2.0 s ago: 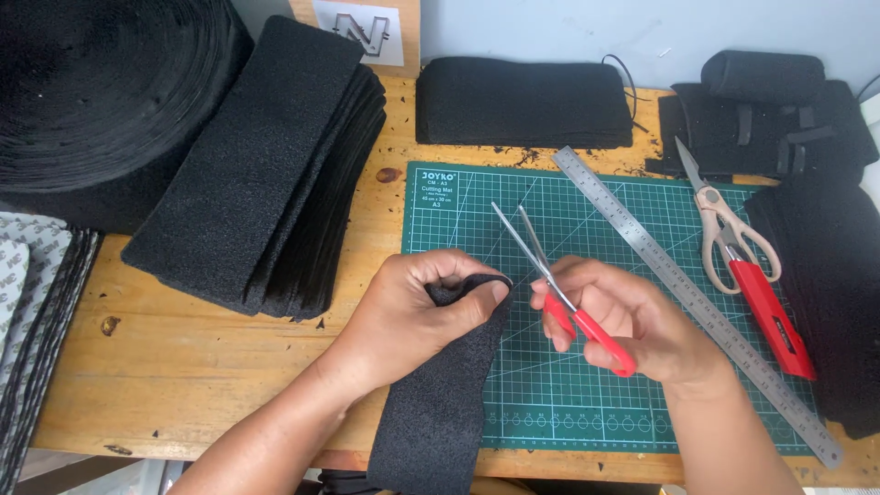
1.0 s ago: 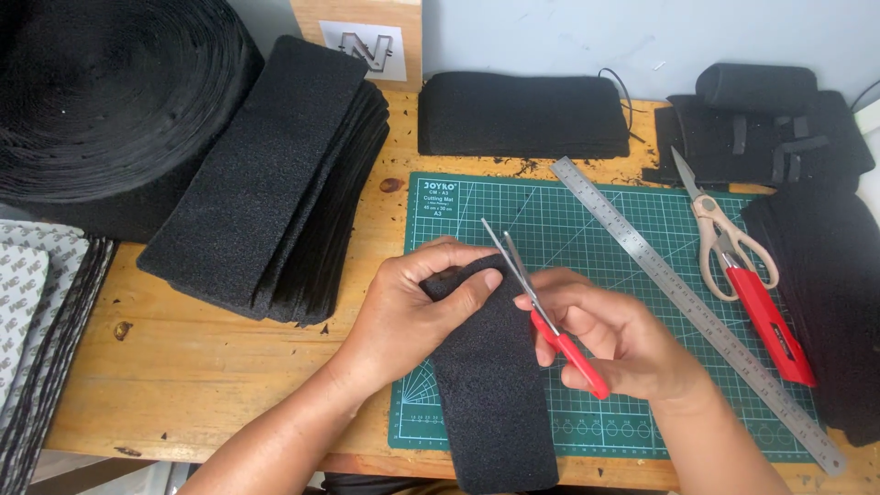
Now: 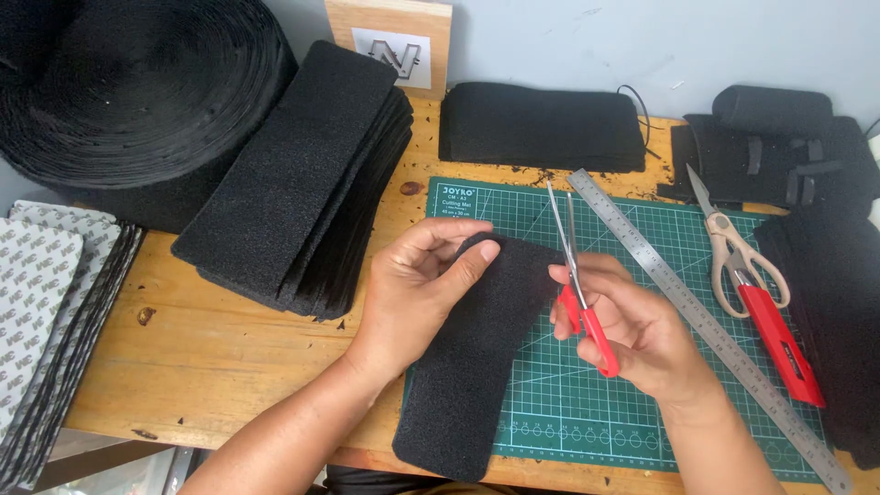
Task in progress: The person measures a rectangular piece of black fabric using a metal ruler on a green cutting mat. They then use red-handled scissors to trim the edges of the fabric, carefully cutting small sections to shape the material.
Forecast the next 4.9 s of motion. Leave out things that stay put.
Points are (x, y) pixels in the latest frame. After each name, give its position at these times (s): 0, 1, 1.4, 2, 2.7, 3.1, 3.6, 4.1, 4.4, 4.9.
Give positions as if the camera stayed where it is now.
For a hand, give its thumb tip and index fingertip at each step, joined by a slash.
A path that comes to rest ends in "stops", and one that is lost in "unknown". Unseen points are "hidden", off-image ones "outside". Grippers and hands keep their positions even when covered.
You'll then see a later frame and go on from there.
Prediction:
black rectangular fabric piece: (476, 351) (469, 353) (470, 355) (481, 352) (502, 345) (506, 322) (485, 325) (470, 332) (451, 347) (457, 365)
red-handled scissors: (579, 293) (577, 292) (576, 293) (592, 288) (598, 274) (613, 262) (599, 268) (580, 271) (594, 273) (548, 301)
left hand: (489, 254)/(484, 233) (484, 257)/(483, 216) (482, 263)/(486, 219) (479, 256)/(473, 208) (472, 242)/(459, 207) (469, 233)/(467, 203) (478, 238)/(481, 218) (475, 239)/(469, 210) (477, 244)/(471, 205) (512, 273)/(510, 225)
right hand: (587, 349)/(558, 273) (583, 347)/(556, 273) (583, 349)/(555, 276) (599, 344)/(563, 274) (606, 327)/(570, 259) (616, 316)/(585, 243) (599, 315)/(572, 249) (586, 326)/(558, 258) (591, 328)/(575, 259) (553, 362)/(547, 287)

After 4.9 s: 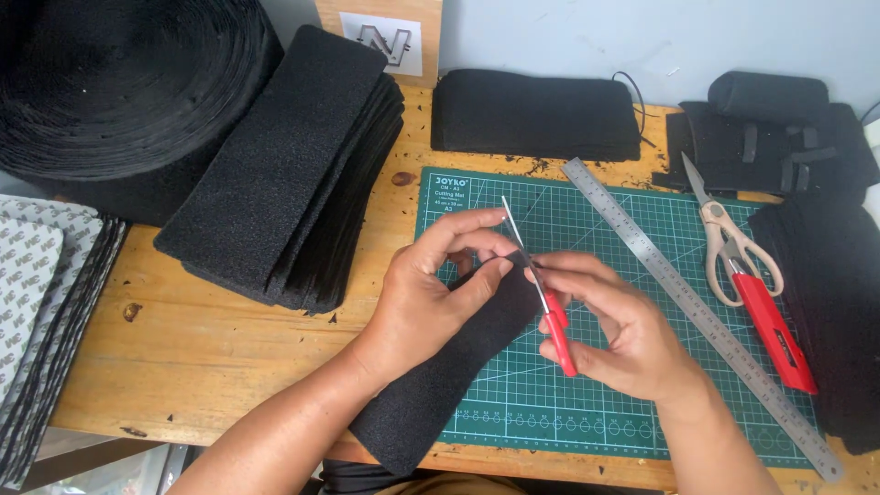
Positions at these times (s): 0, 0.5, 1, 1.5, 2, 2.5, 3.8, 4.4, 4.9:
black rectangular fabric piece: (450, 357) (449, 353) (453, 357) (447, 359) (446, 362) (440, 369) stops
red-handled scissors: (542, 292) (550, 281) (551, 294) (553, 311) (549, 311) (542, 314) (538, 320) stops
left hand: (505, 264)/(503, 215) (503, 264)/(507, 260) (500, 263)/(518, 253) (494, 265)/(502, 266) (494, 264)/(493, 272) (502, 282)/(501, 287) (505, 300)/(506, 301) stops
right hand: (546, 353)/(540, 277) (551, 349)/(543, 273) (561, 357)/(540, 286) (574, 374)/(544, 309) (572, 377)/(540, 312) (567, 378)/(538, 314) (571, 384)/(528, 318) (570, 385)/(531, 319) (570, 389)/(531, 328)

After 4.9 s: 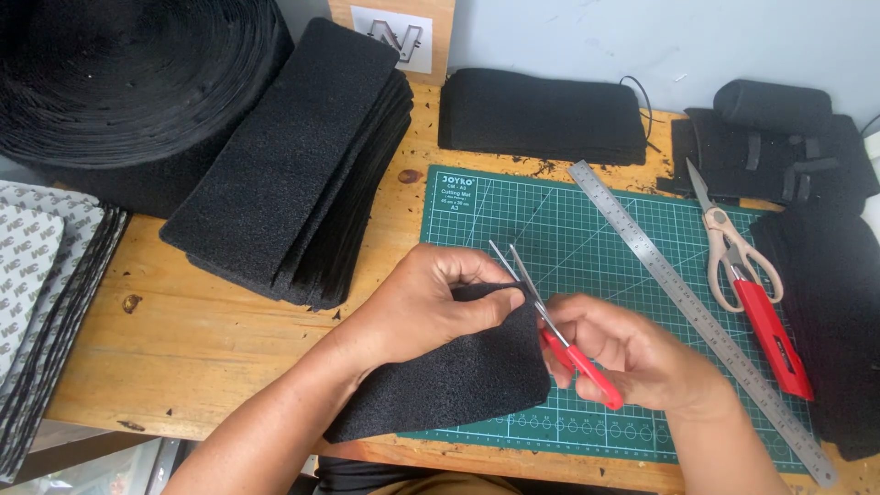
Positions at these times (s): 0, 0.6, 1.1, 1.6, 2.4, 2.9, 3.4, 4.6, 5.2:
black rectangular fabric piece: (441, 370) (441, 372) (436, 373) (429, 376) (441, 374) (444, 371) (433, 376) (431, 384) (471, 321)
red-handled scissors: (551, 325) (549, 324) (547, 326) (547, 333) (558, 328) (558, 323) (551, 334) (561, 338) (609, 282)
left hand: (518, 301)/(518, 302) (518, 302)/(520, 305) (519, 309)/(517, 314) (519, 319)/(518, 324) (523, 317)/(502, 339) (528, 314)/(531, 316) (527, 326)/(525, 333) (528, 339)/(515, 344) (501, 253)/(507, 239)
right hand: (579, 389)/(539, 327) (577, 392)/(541, 325) (578, 396)/(543, 332) (578, 402)/(542, 350) (585, 394)/(554, 334) (582, 390)/(551, 329) (585, 399)/(544, 338) (592, 399)/(557, 342) (614, 342)/(588, 272)

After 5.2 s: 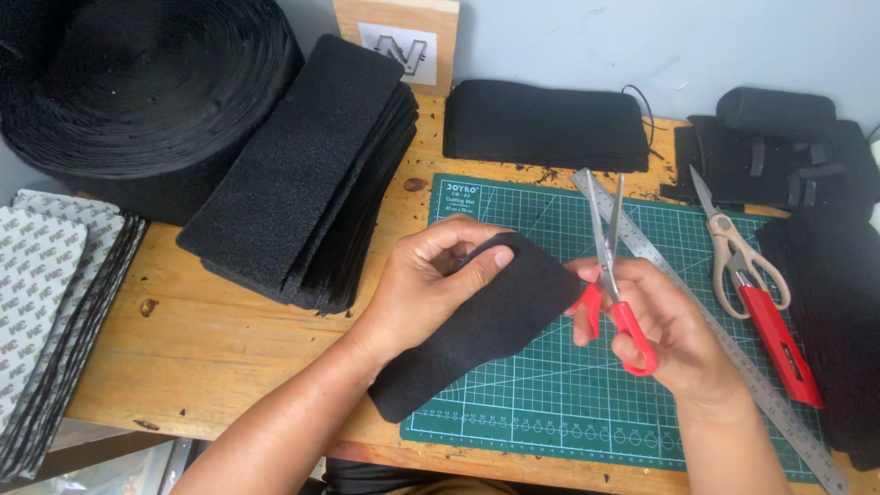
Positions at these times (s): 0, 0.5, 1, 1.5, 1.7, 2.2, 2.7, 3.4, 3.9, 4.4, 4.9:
black rectangular fabric piece: (474, 323) (479, 318) (487, 332) (487, 338) (486, 339) (500, 346) (500, 346) (512, 342) (513, 344) (515, 347) (510, 335)
red-handled scissors: (610, 286) (588, 284) (597, 276) (592, 279) (589, 280) (586, 280) (573, 271) (598, 248) (603, 272) (606, 287) (608, 279)
left hand: (505, 257)/(510, 244) (497, 247)/(502, 225) (487, 241)/(489, 236) (485, 244)/(486, 240) (487, 243)/(489, 239) (485, 238)/(488, 241) (487, 237)/(477, 245) (476, 234)/(477, 230) (476, 236)/(480, 232) (480, 239)/(482, 243) (473, 235)/(478, 238)
right hand: (616, 345)/(590, 276) (586, 339)/(566, 276) (595, 336)/(576, 266) (590, 337)/(573, 270) (585, 335)/(567, 272) (578, 336)/(565, 273) (564, 322)/(559, 259) (590, 298)/(610, 243) (604, 318)/(616, 284) (605, 325)/(612, 304) (612, 321)/(614, 299)

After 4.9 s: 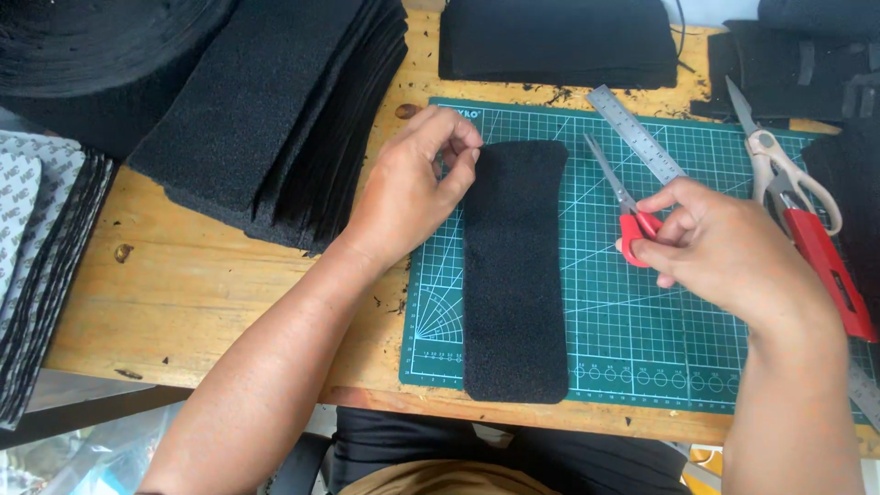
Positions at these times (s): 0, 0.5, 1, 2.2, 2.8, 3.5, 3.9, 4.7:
black rectangular fabric piece: (514, 268) (520, 279) (520, 279) (520, 279) (532, 296) (574, 309) (547, 283) (521, 299)
red-handled scissors: (627, 205) (627, 211) (631, 211) (637, 154) (662, 132) (673, 140) (639, 153) (651, 149)
left hand: (468, 155)/(474, 156) (456, 151)/(477, 130) (502, 211)/(500, 182) (503, 213)/(493, 154) (511, 186)/(512, 167) (523, 204)/(525, 186) (492, 171)/(492, 159) (510, 180)/(511, 113)
right hand: (631, 252)/(633, 228) (626, 255)/(631, 234) (629, 257)/(634, 236) (610, 207)/(628, 161) (614, 183)/(657, 129) (611, 190)/(666, 144) (594, 200)/(641, 157) (599, 198)/(644, 154)

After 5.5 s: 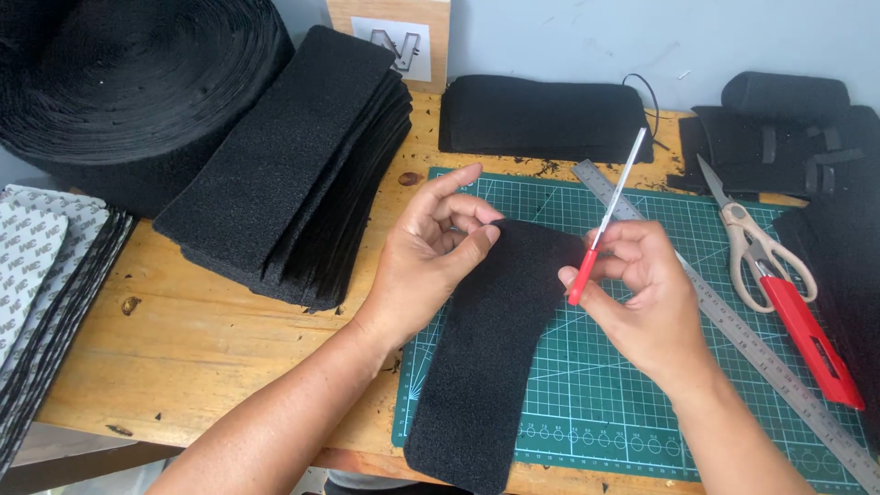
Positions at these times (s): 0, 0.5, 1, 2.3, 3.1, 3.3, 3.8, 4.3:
black rectangular fabric piece: (487, 351) (488, 336) (491, 348) (560, 272) (589, 237) (560, 199) (283, 143) (310, 112)
red-handled scissors: (600, 235) (611, 226) (618, 252) (656, 306) stops
left hand: (495, 235)/(478, 170) (473, 216)/(461, 161) (478, 223)/(470, 169) (520, 270)/(523, 243) (516, 257)/(525, 251) (486, 222)/(495, 223) (241, 125)/(236, 143) (318, 166)/(280, 82)
right hand: (568, 277)/(601, 237) (582, 272)/(606, 233) (613, 292)/(617, 250) (628, 246)/(623, 239) (671, 222)/(682, 239) (666, 230)/(666, 190) (639, 244)/(629, 213) (624, 252)/(616, 221)

